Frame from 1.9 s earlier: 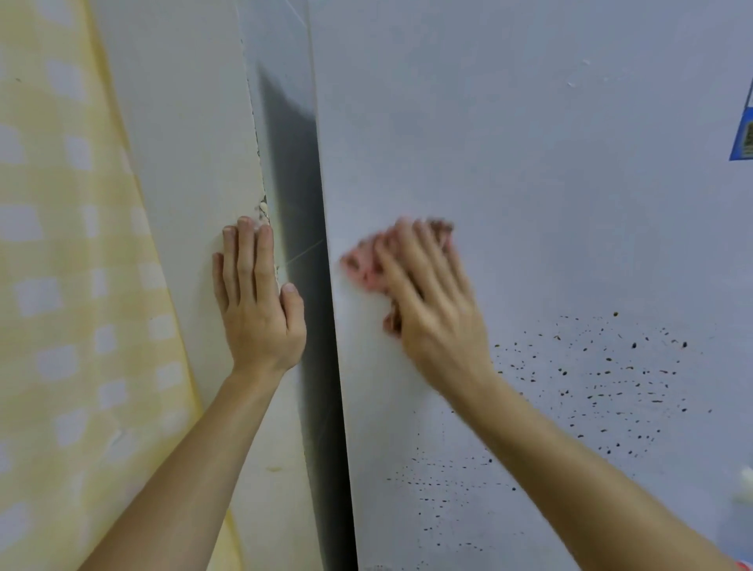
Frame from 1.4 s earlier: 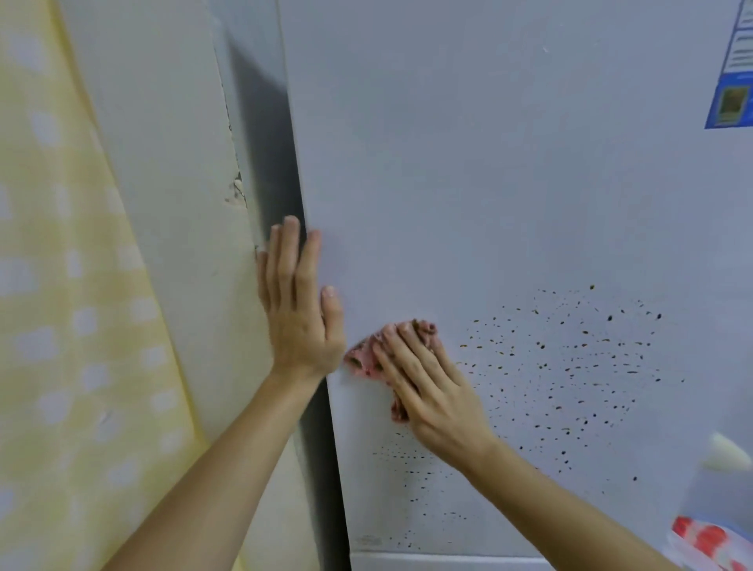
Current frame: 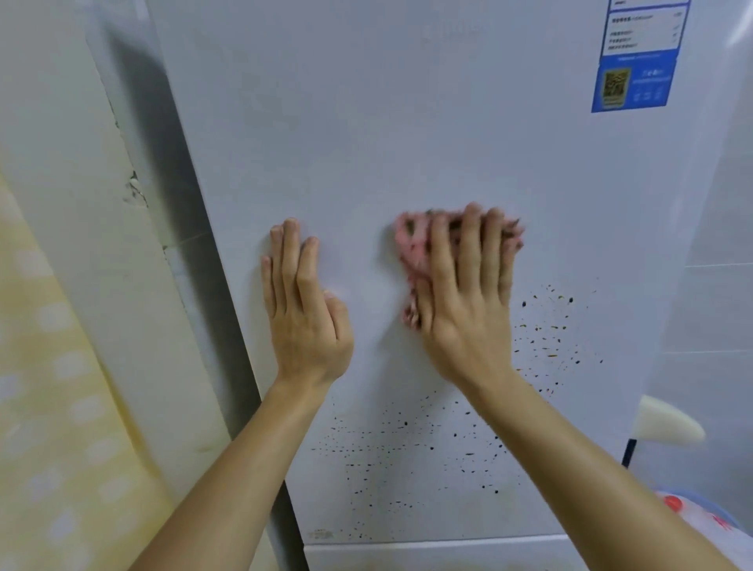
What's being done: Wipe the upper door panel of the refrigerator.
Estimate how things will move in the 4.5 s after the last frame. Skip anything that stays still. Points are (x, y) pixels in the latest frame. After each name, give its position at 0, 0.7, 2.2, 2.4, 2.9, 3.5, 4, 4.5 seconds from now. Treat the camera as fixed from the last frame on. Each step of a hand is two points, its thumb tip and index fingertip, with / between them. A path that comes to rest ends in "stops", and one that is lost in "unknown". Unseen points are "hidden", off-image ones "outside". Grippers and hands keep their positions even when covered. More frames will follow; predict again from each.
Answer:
pink patterned cloth: (451, 257) (514, 217) (662, 152) (630, 245) (638, 223) (641, 341) (577, 174) (587, 224)
left hand: (314, 295)/(302, 237) (407, 293)/(362, 237) (450, 291)/(453, 231) (460, 287)/(454, 228) (474, 286)/(450, 229) (476, 284)/(449, 229) (469, 289)/(449, 231) (359, 288)/(351, 237)
right hand: (428, 266)/(450, 216) (495, 227)/(540, 175) (637, 161)/(683, 104) (610, 245)/(646, 198) (623, 234)/(673, 192) (644, 339)/(665, 311) (548, 173)/(576, 121) (582, 236)/(580, 207)

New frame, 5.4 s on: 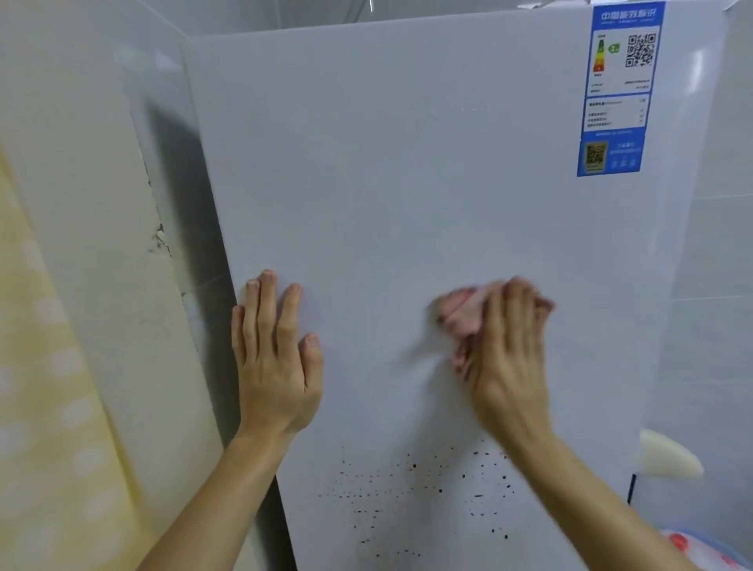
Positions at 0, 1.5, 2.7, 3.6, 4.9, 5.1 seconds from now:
pink patterned cloth: (485, 320) (425, 390) (413, 426) (374, 473) (368, 386) (350, 400)
left hand: (302, 328)/(285, 283) (355, 372)/(359, 352) (326, 391)/(335, 393) (390, 481)/(399, 427) (351, 423)/(354, 350) (340, 407)/(338, 360)
right hand: (464, 339)/(497, 291) (432, 396)/(418, 353) (426, 385)/(409, 394) (359, 433)/(352, 397) (366, 399)/(369, 367) (352, 414)/(349, 376)

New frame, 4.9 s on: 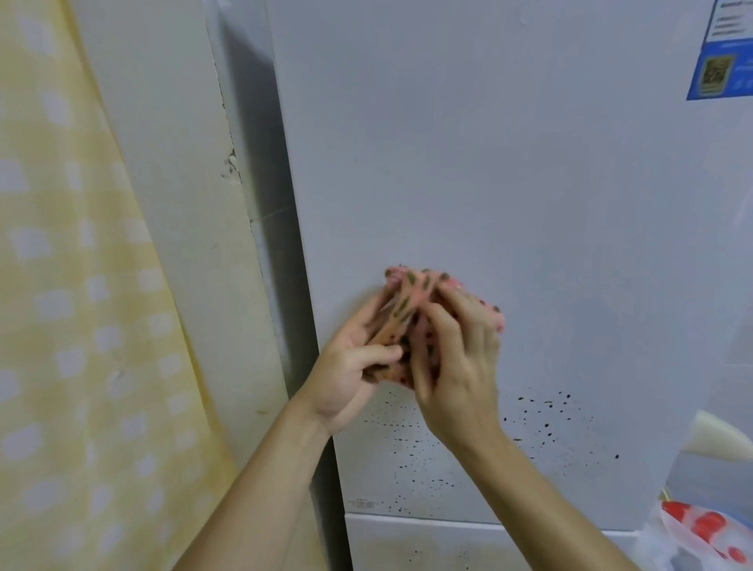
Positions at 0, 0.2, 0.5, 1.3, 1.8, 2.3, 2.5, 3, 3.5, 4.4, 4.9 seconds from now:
pink patterned cloth: (424, 320) (405, 332) (416, 332) (397, 390) (394, 339) (395, 293) (377, 193) (363, 351) (344, 245) (365, 391) (420, 339)
left hand: (405, 353)/(411, 285) (396, 337)/(396, 294) (377, 329)/(395, 296) (362, 358)/(389, 336) (372, 314)/(368, 304) (277, 278)/(276, 263) (250, 241)/(214, 204) (253, 241)/(213, 203) (255, 243)/(212, 205) (277, 319)/(248, 285) (301, 328)/(278, 293)
right hand: (420, 334)/(426, 303) (405, 347)/(404, 311) (438, 350)/(409, 311) (419, 378)/(425, 374) (451, 331)/(430, 339) (356, 303)/(377, 252) (323, 212)/(349, 151) (335, 370)/(340, 323) (301, 261)/(319, 209) (345, 402)/(349, 366) (391, 341)/(411, 302)

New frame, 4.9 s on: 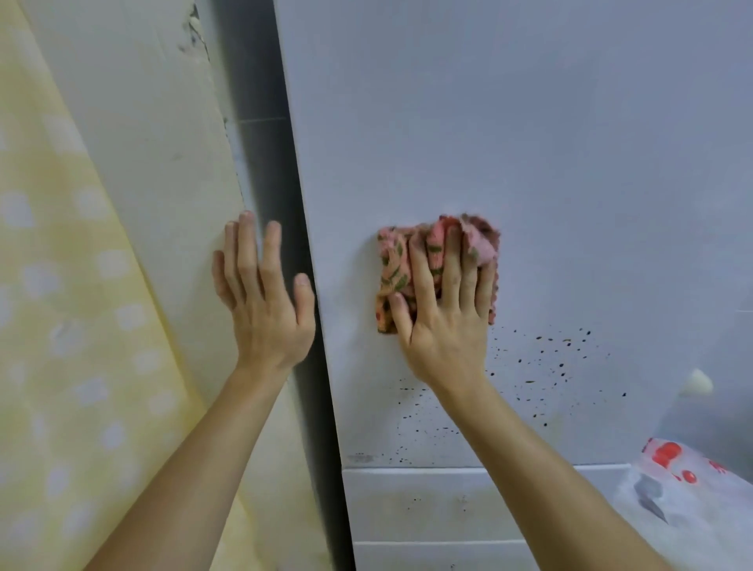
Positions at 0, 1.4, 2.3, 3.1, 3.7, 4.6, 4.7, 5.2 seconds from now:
pink patterned cloth: (437, 273) (599, 223) (662, 249) (733, 213) (705, 288) outside outside (595, 312)
left hand: (294, 266)/(264, 221) (450, 291)/(466, 237) (513, 299)/(502, 238) (529, 309)/(539, 241) (530, 310)/(537, 242) (512, 242)/(512, 179) (509, 235)/(508, 172) (489, 236)/(478, 178)
right hand: (400, 279)/(428, 229) (560, 235)/(600, 184) (618, 259)/(662, 206) (693, 233)/(740, 170) (680, 297)/(703, 252) (729, 135)/outside outside (566, 318)/(560, 285)

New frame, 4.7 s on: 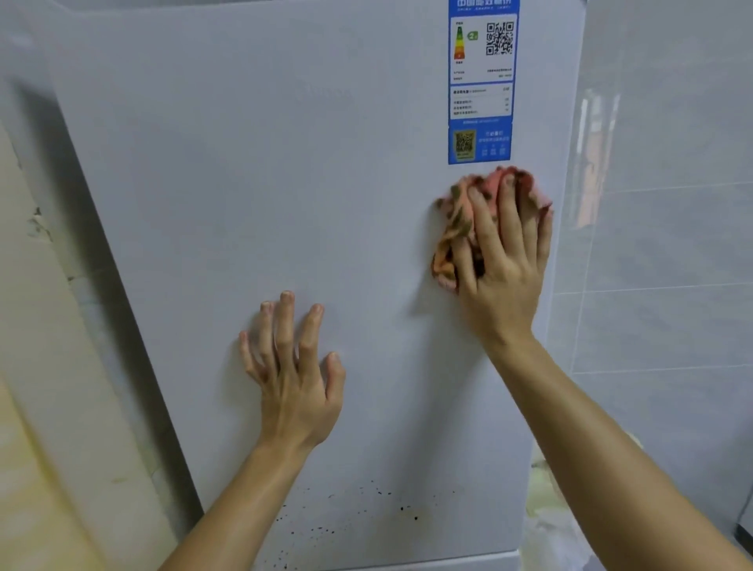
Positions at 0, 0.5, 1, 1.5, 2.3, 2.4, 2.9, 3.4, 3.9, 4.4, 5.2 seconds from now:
pink patterned cloth: (489, 226) (414, 411) (407, 253) (362, 329) (393, 304) (483, 241) (312, 374) (446, 226) (313, 337) (284, 287) (228, 325)
left hand: (325, 350)/(308, 304) (308, 353)/(288, 308) (277, 349)/(254, 299) (258, 355)/(242, 306) (223, 355)/(215, 310) (222, 354)/(214, 311) (224, 356)/(216, 313) (222, 355)/(214, 311) (223, 357)/(213, 312) (221, 366)/(209, 315) (130, 361)/(111, 315)
right hand: (469, 233)/(481, 194) (394, 417)/(382, 388) (388, 259)/(400, 212) (364, 340)/(351, 302) (373, 322)/(374, 284) (468, 255)/(489, 204) (310, 381)/(280, 351) (424, 246)/(451, 195) (313, 348)/(300, 315) (266, 302)/(260, 264) (218, 339)/(199, 307)

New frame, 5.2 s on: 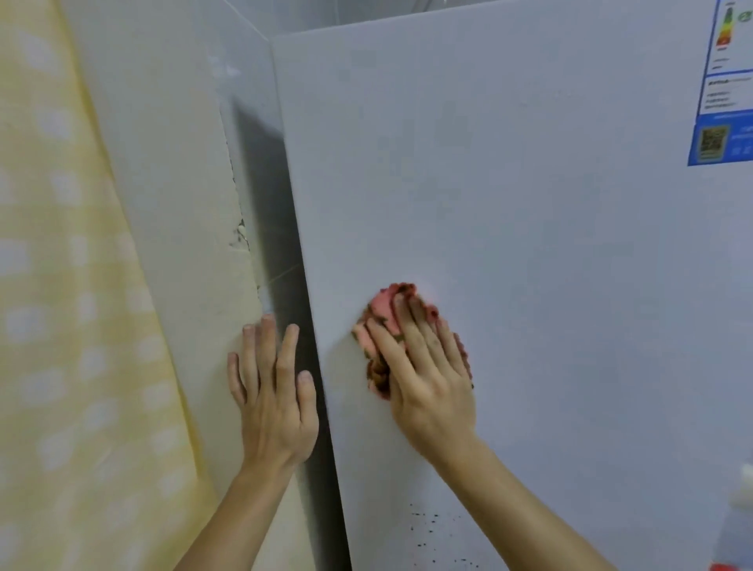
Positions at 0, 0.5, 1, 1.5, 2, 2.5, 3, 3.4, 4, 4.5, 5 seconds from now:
pink patterned cloth: (406, 338) (471, 306) (514, 414) (733, 376) outside (679, 439) (421, 450) (551, 422) (477, 421) (471, 424) (457, 455)
left hand: (301, 370)/(284, 323) (307, 373)/(281, 326) (383, 374)/(367, 328) (479, 388)/(469, 335) (502, 399)/(478, 345) (425, 393)/(415, 347) (358, 395)/(349, 353) (364, 393)/(351, 351) (370, 409)/(348, 368) (382, 412)/(354, 371) (337, 470)/(334, 435)
right hand: (395, 352)/(378, 319) (462, 312)/(464, 279) (505, 428)/(494, 398) (704, 396)/(732, 343) (731, 258)/outside (634, 440)/(677, 396) (393, 461)/(387, 421) (542, 430)/(553, 386) (463, 432)/(460, 404) (457, 440)/(457, 416) (438, 465)/(435, 433)

